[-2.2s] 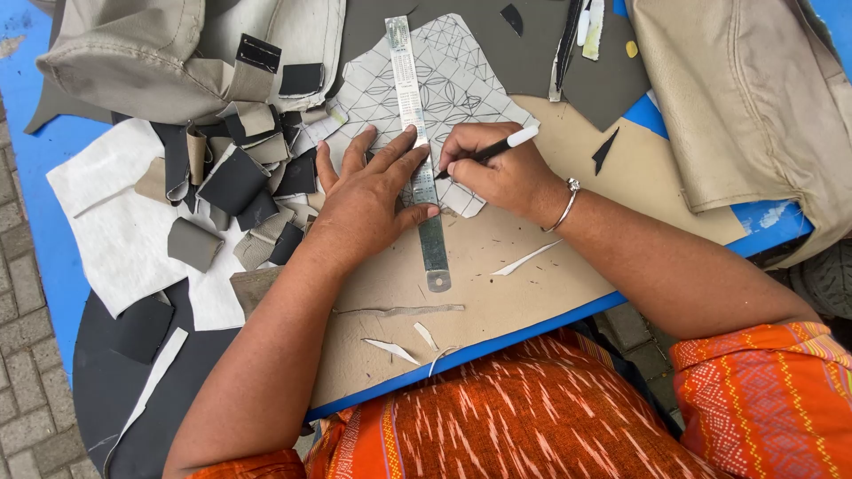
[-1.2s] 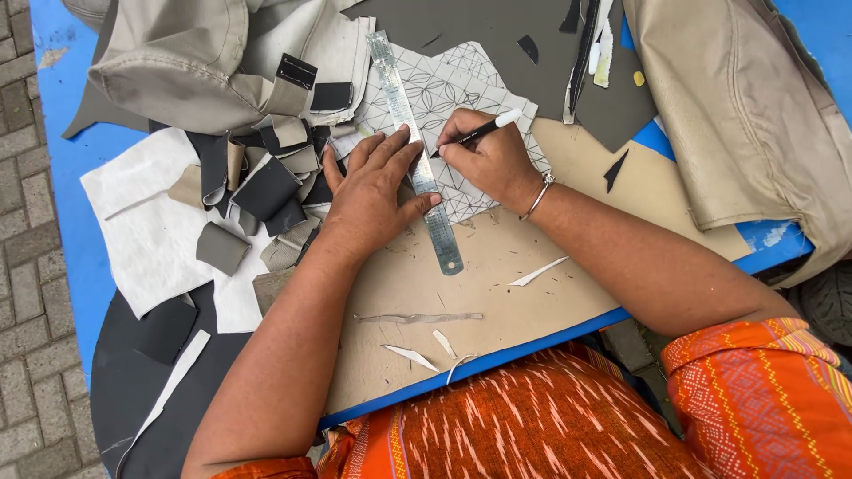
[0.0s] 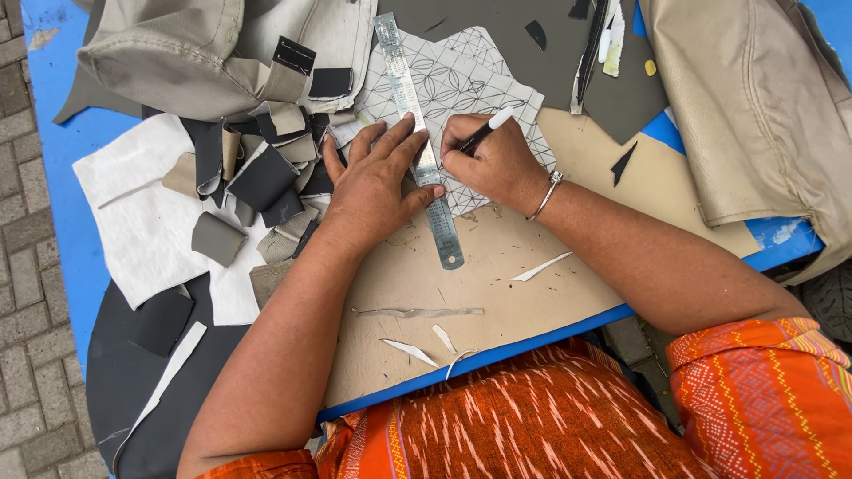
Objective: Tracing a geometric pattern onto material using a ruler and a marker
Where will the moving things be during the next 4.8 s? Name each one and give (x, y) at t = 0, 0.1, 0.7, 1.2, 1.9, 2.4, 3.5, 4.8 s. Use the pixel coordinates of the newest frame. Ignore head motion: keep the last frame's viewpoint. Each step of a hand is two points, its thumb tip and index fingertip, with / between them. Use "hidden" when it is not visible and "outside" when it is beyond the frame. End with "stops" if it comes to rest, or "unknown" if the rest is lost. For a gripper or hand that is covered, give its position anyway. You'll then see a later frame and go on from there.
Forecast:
steel ruler: (418, 141) (418, 141) (403, 143) (416, 148) (414, 148) (413, 148) (451, 158) (433, 150)
black marker with white cap: (479, 136) (478, 134) (476, 123) (492, 109) (470, 124) (465, 131) (563, 48) (484, 124)
white sheet with geometric pattern: (447, 116) (447, 116) (447, 116) (447, 116) (447, 116) (447, 116) (467, 116) (472, 123)
left hand: (438, 192)/(424, 133) (439, 192)/(424, 133) (423, 197)/(408, 136) (436, 199)/(421, 141) (437, 201)/(418, 141) (434, 201)/(420, 141) (469, 213)/(457, 152) (451, 204)/(436, 143)
right hand: (446, 149)/(449, 156) (446, 153)/(449, 160) (441, 134)/(439, 127) (456, 127)/(454, 120) (438, 134)/(434, 129) (435, 137)/(433, 134) (573, 7)/(548, 59) (453, 138)/(453, 133)

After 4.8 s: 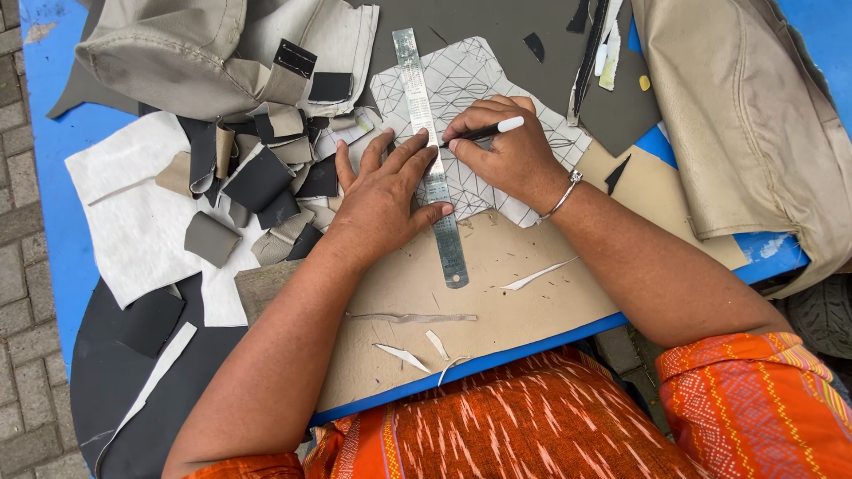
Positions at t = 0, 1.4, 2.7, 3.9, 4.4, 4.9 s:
steel ruler: (430, 157) (419, 158) (416, 159) (416, 158) (407, 158) (401, 160)
black marker with white cap: (482, 133) (477, 134) (466, 143) (467, 144) (476, 134) (462, 138)
left hand: (447, 211)/(433, 150) (437, 212)/(425, 150) (431, 213)/(419, 152) (433, 214)/(419, 151) (423, 212)/(411, 152) (416, 214)/(404, 151)
right hand: (451, 145)/(450, 141) (447, 145)/(451, 133) (442, 146)/(440, 138) (442, 149)/(443, 146) (451, 138)/(449, 130) (440, 144)/(436, 128)

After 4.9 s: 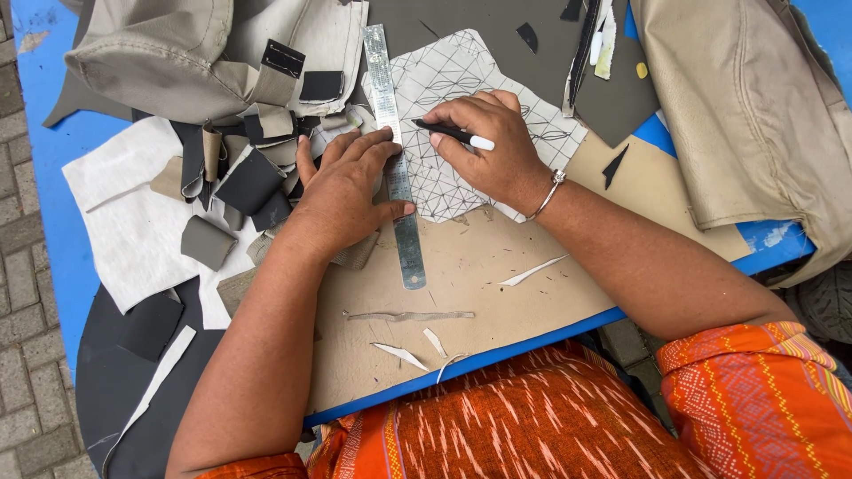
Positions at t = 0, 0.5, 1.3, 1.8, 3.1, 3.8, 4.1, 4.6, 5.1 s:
steel ruler: (394, 157) (394, 157) (394, 156) (394, 156) (401, 171) (411, 198) stops
black marker with white cap: (454, 133) (448, 131) (441, 141) (441, 155) (468, 109) (474, 103) (457, 68) (454, 71) (449, 76)
left hand: (411, 211)/(397, 148) (410, 211)/(397, 149) (409, 212)/(397, 149) (411, 212)/(396, 149) (417, 224)/(403, 163) (410, 190)/(389, 141) (414, 182)/(391, 118) stops
right hand: (432, 139)/(428, 123) (430, 133)/(426, 117) (423, 148)/(419, 130) (422, 161)/(419, 145) (444, 102)/(439, 90) (450, 94)/(435, 80) (430, 74)/(426, 62) (424, 79)/(419, 77) (421, 82)/(417, 78)

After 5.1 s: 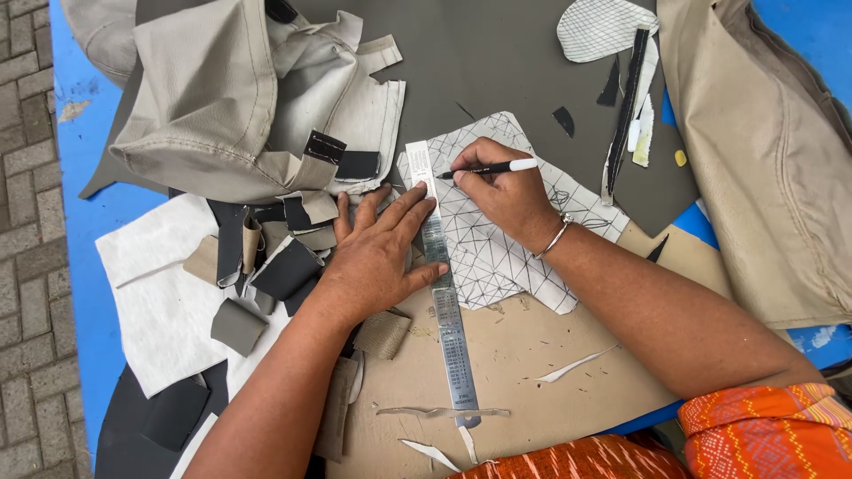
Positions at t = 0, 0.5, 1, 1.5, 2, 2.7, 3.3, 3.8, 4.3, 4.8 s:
steel ruler: (442, 279) (444, 279) (439, 281) (439, 282) (442, 284) (453, 317) (457, 313) (465, 310) (472, 308) (473, 309)
black marker with white cap: (487, 169) (484, 171) (480, 179) (485, 184) (500, 165) (505, 193) (494, 195) (490, 203) (489, 207) (497, 211)
white sheet with geometric pattern: (501, 213) (501, 213) (501, 213) (501, 213) (501, 213) (506, 232) stops
left hand: (442, 273)/(429, 203) (442, 269)/(429, 202) (438, 273)/(430, 202) (439, 275)/(431, 203) (442, 272)/(431, 206) (463, 297)/(445, 230) (449, 283)/(443, 231) (454, 282)/(446, 231) (457, 282)/(447, 231) (463, 281)/(445, 230)
right hand: (459, 174)/(455, 169) (457, 176)/(453, 171) (455, 178)/(452, 174) (457, 187)/(456, 189) (479, 151)/(465, 131) (478, 184)/(468, 189) (466, 204)/(462, 196) (464, 209)/(463, 204) (465, 212)/(462, 206) (477, 224)/(471, 226)

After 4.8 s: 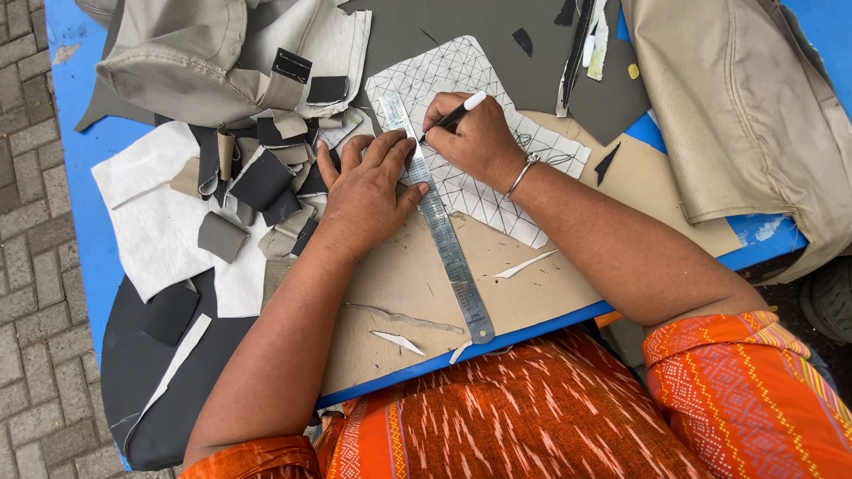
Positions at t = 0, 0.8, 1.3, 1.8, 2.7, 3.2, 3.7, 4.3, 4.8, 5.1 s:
steel ruler: (437, 216) (445, 205) (441, 205) (442, 205) (453, 199) (457, 194) (458, 194) (461, 194) (464, 192) (471, 185)
black marker with white cap: (453, 116) (461, 93) (456, 99) (459, 99) (474, 75) (467, 79) (466, 81) (471, 79) (482, 68) (475, 70)
left hand: (426, 187)/(408, 142) (433, 173)/(422, 130) (430, 174)/(421, 131) (431, 173)/(421, 131) (444, 160)/(433, 119) (446, 161)/(432, 119) (445, 162)/(431, 119) (447, 163)/(433, 119) (450, 157)/(435, 116) (459, 147)/(442, 108)
right hand: (436, 130)/(429, 131) (435, 99)/(436, 97) (434, 107)/(434, 102) (439, 110)/(436, 108) (448, 84)/(448, 84) (442, 87)/(443, 80) (443, 87)/(442, 83) (444, 86)/(444, 88) (455, 75)/(457, 77) (450, 76)/(452, 74)

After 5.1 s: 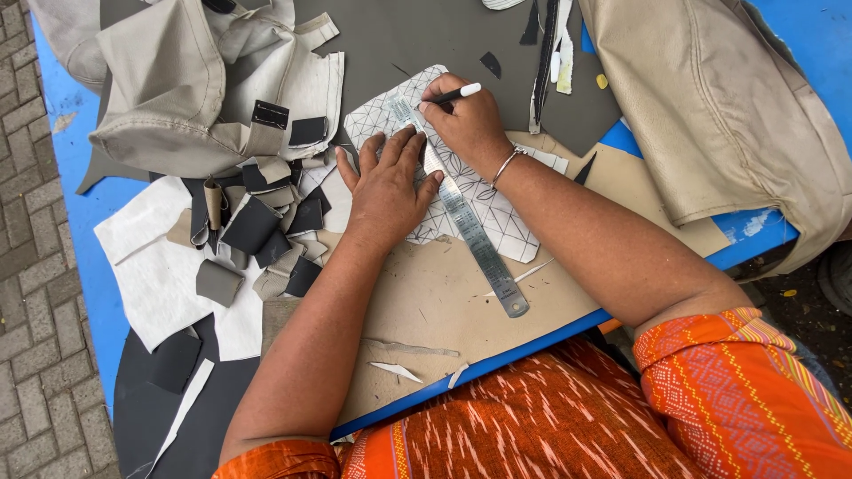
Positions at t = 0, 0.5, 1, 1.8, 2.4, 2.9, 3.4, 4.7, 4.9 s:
steel ruler: (455, 208) (459, 202) (464, 199) (463, 199) (425, 239) (407, 250) (403, 249) (414, 247) (420, 246)
black marker with white cap: (447, 97) (443, 99) (450, 95) (455, 93) (452, 96) (428, 133) (441, 106) (443, 116) (439, 118)
left hand: (439, 173)/(419, 136) (442, 171)/(421, 137) (444, 168)/(421, 133) (444, 169)/(421, 134) (414, 207)/(396, 164) (394, 223)/(386, 176) (394, 221)/(382, 176) (408, 220)/(401, 173) (412, 218)/(405, 172)
right hand: (424, 106)/(425, 103) (421, 107)/(422, 106) (426, 106)/(428, 108) (436, 104)/(435, 111) (426, 103)/(428, 105) (400, 145)/(398, 142) (415, 119)/(417, 122) (426, 132)/(420, 136) (422, 135)/(419, 138)

